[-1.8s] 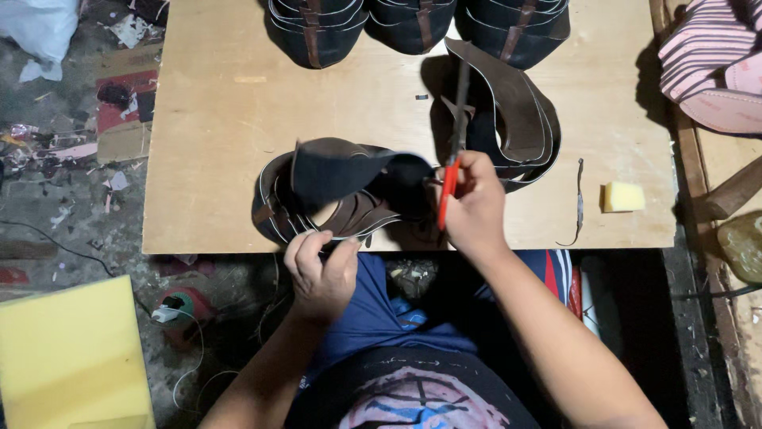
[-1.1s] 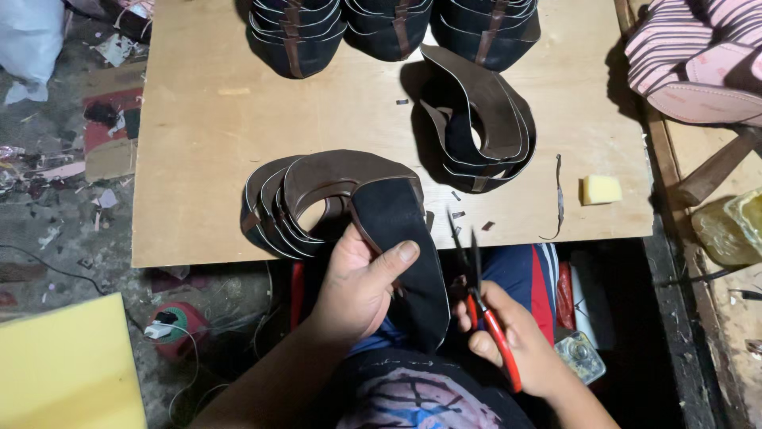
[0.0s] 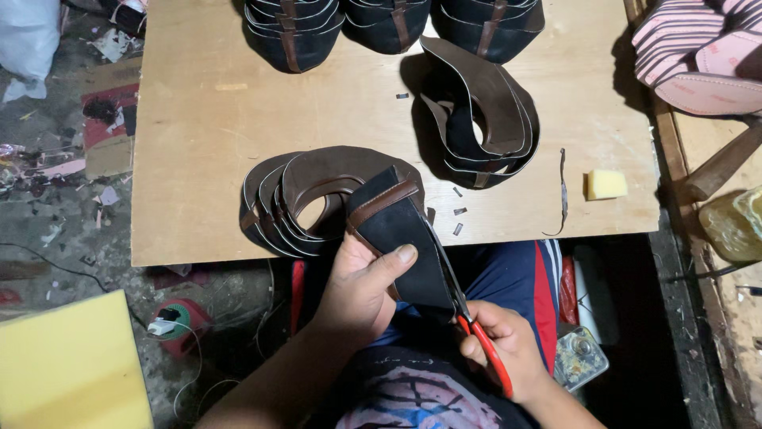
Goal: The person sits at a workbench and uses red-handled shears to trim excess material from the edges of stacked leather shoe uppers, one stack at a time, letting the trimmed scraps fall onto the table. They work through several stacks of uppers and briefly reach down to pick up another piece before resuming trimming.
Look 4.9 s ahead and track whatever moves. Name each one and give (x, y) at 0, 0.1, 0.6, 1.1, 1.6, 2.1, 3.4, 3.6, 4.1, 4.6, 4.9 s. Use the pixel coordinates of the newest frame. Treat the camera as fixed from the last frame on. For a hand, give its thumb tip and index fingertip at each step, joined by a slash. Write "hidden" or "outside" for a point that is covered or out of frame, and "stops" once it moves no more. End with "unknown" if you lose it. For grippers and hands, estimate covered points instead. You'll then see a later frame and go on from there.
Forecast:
red-handled shears: (463, 312) (464, 315) (467, 314) (470, 319) (467, 320) (480, 325) (467, 316) (474, 313) (568, 262) (490, 294) (467, 305)
black and brown leather shoe upper: (399, 236) (399, 232) (397, 227) (394, 230) (392, 228) (391, 224) (395, 229) (399, 229) (427, 229) (395, 228) (392, 229)
left hand: (409, 252)/(404, 201) (409, 252)/(404, 200) (414, 260)/(410, 207) (387, 251)/(398, 203) (391, 247)/(393, 206) (396, 248)/(396, 202) (404, 256)/(407, 214) (399, 257)/(409, 208) (439, 280)/(456, 241) (414, 250)/(419, 211) (404, 249)/(402, 200)
right hand: (462, 343)/(450, 322) (468, 345)/(447, 324) (466, 343)/(451, 322) (467, 348)/(457, 331) (470, 349)/(454, 333) (485, 358)/(462, 332) (485, 345)/(453, 338) (483, 342)/(459, 330) (480, 289)/(506, 254) (474, 320)/(468, 286) (462, 341)/(470, 325)

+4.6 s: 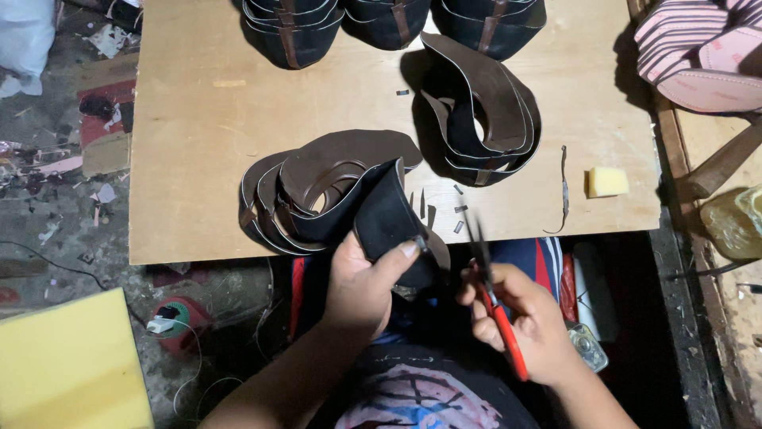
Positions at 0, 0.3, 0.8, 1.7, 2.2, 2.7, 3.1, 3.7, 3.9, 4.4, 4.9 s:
red-handled shears: (489, 292) (466, 303) (453, 299) (465, 284) (466, 302) (506, 283) (672, 184) (482, 121) (511, 100) (475, 140) (446, 199)
black and brown leather shoe upper: (395, 226) (391, 228) (401, 239) (404, 238) (406, 237) (424, 247) (603, 172) (470, 101) (480, 90) (483, 102) (478, 103)
black and brown leather shoe upper: (339, 179) (339, 179) (339, 179) (339, 179) (339, 179) (339, 179) (339, 179) (339, 179) (339, 179) (334, 176) (368, 170)
left hand: (414, 248)/(419, 209) (404, 247)/(402, 199) (418, 259)/(411, 209) (424, 262)/(414, 213) (426, 257)/(416, 211) (435, 276)/(444, 226) (415, 262)/(412, 232) (355, 236)/(342, 209) (348, 233)/(334, 203) (338, 227)/(332, 209) (378, 237)/(354, 199)
right hand: (474, 318)/(468, 284) (462, 338)/(470, 323) (447, 322)/(442, 309) (460, 307)/(448, 300) (453, 331)/(454, 304) (471, 322)/(484, 289) (611, 217)/(664, 178) (481, 152)/(496, 129) (508, 129)/(521, 106) (493, 171)/(496, 139) (424, 231)/(439, 205)

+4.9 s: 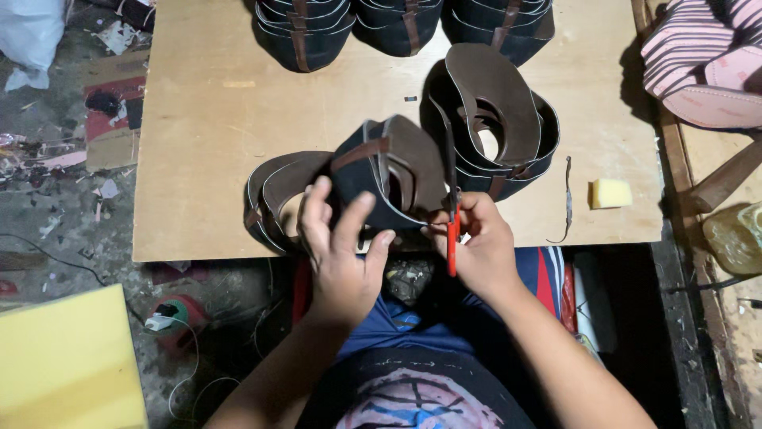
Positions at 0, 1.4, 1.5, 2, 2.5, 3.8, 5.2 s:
red-handled shears: (452, 205) (461, 274) (478, 270) (517, 286) (464, 302) (454, 314) (451, 307)
black and brown leather shoe upper: (387, 176) (422, 253) (425, 254) (444, 255) (380, 234) (382, 232) (390, 241)
black and brown leather shoe upper: (367, 173) (357, 196) (358, 195) (317, 151) stops
left hand: (386, 241)/(365, 203) (362, 252)/(364, 210) (348, 247)/(360, 212) (383, 247)/(383, 234) (396, 261)/(395, 213) (403, 262)/(400, 217) (396, 263)/(395, 212)
right hand: (430, 236)/(446, 211) (453, 301)/(464, 269) (461, 297)/(472, 269) (472, 310)/(491, 275) (457, 334)/(450, 312) (455, 337)/(436, 329) (455, 328)/(435, 322)

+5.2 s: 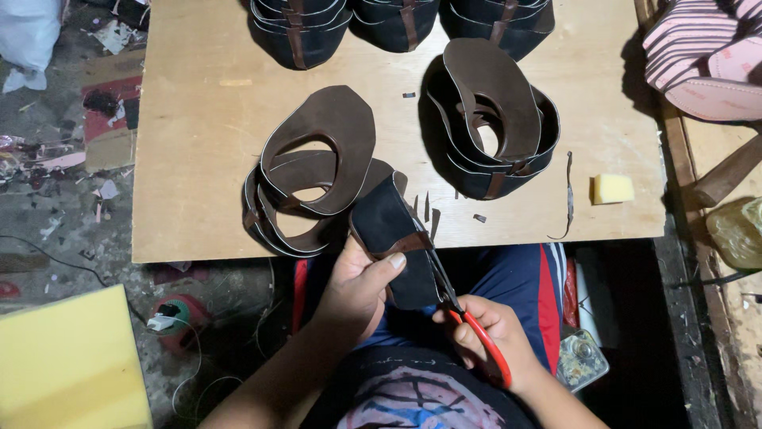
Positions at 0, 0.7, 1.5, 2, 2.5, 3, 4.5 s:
red-handled shears: (455, 306) (459, 302) (461, 302) (462, 303) (461, 306) (462, 311) (499, 204)
black and brown leather shoe upper: (393, 241) (408, 252) (401, 245) (405, 252) (406, 263) (408, 270) (497, 82)
black and brown leather shoe upper: (317, 149) (317, 149) (317, 149) (317, 149) (317, 149) (317, 149) (329, 105)
left hand: (399, 263)/(397, 211) (414, 284)/(416, 216) (406, 276)/(404, 209) (409, 282)/(408, 218) (391, 265)/(410, 222) (406, 274)/(407, 220) (285, 185)/(264, 152)
right hand: (460, 327)/(439, 321) (455, 325)/(448, 313) (451, 335)/(447, 302) (452, 331)/(454, 318) (452, 340)/(452, 313) (452, 334)/(447, 318) (476, 234)/(482, 198)

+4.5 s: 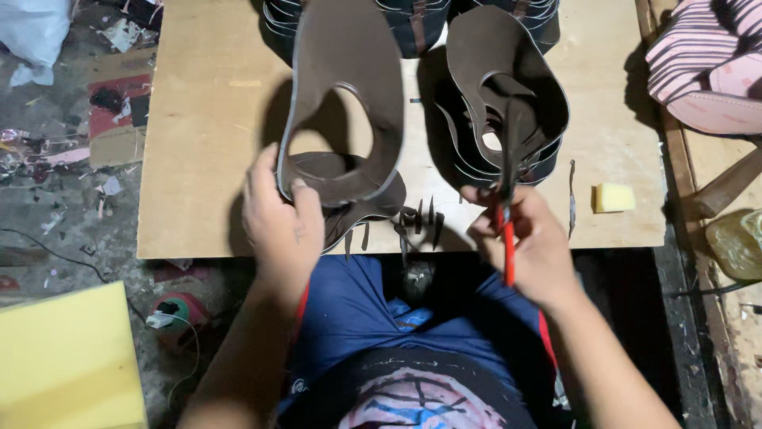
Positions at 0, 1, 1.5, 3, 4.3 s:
red-handled shears: (506, 209) (492, 296) (467, 284) (453, 314) (453, 314)
black and brown leather shoe upper: (343, 107) (432, 258) (391, 242) (376, 228) (382, 237)
left hand: (296, 185)/(277, 152) (384, 262)/(405, 243) (402, 263)/(402, 217) (396, 251)/(381, 201) (405, 270)/(404, 221)
right hand: (482, 238)/(489, 202) (452, 306)/(470, 272) (459, 322)/(454, 299) (456, 340)/(434, 327) (463, 337)/(436, 335)

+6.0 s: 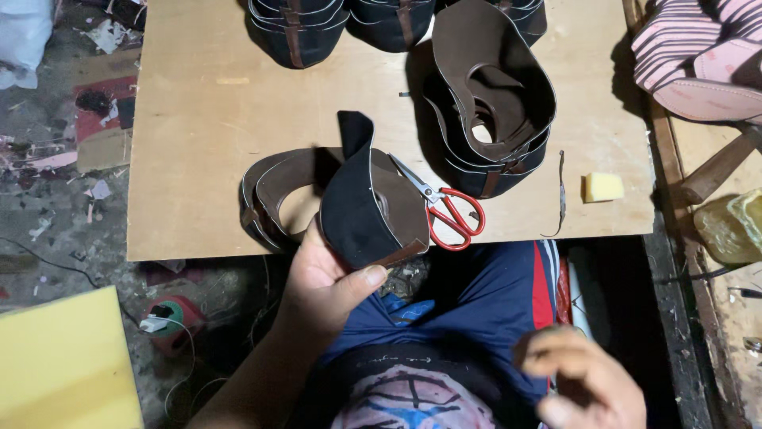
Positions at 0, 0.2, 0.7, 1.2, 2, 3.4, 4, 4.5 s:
black and brown leather shoe upper: (369, 209) (363, 207) (349, 206) (358, 211) (362, 206) (361, 215) (349, 225) (364, 226)
left hand: (372, 272)/(373, 200) (369, 258)/(361, 181) (345, 257)/(344, 177) (354, 262)/(353, 187) (359, 249)/(360, 190) (376, 242)/(365, 200) (360, 253)/(355, 210) (375, 257)/(372, 211)
right hand: (559, 378)/(544, 365) (562, 333)/(561, 330) (564, 342)/(563, 337) outside (537, 365)/(543, 365) (502, 266)/(459, 239) (496, 292)/(514, 239) (476, 295)/(482, 251)

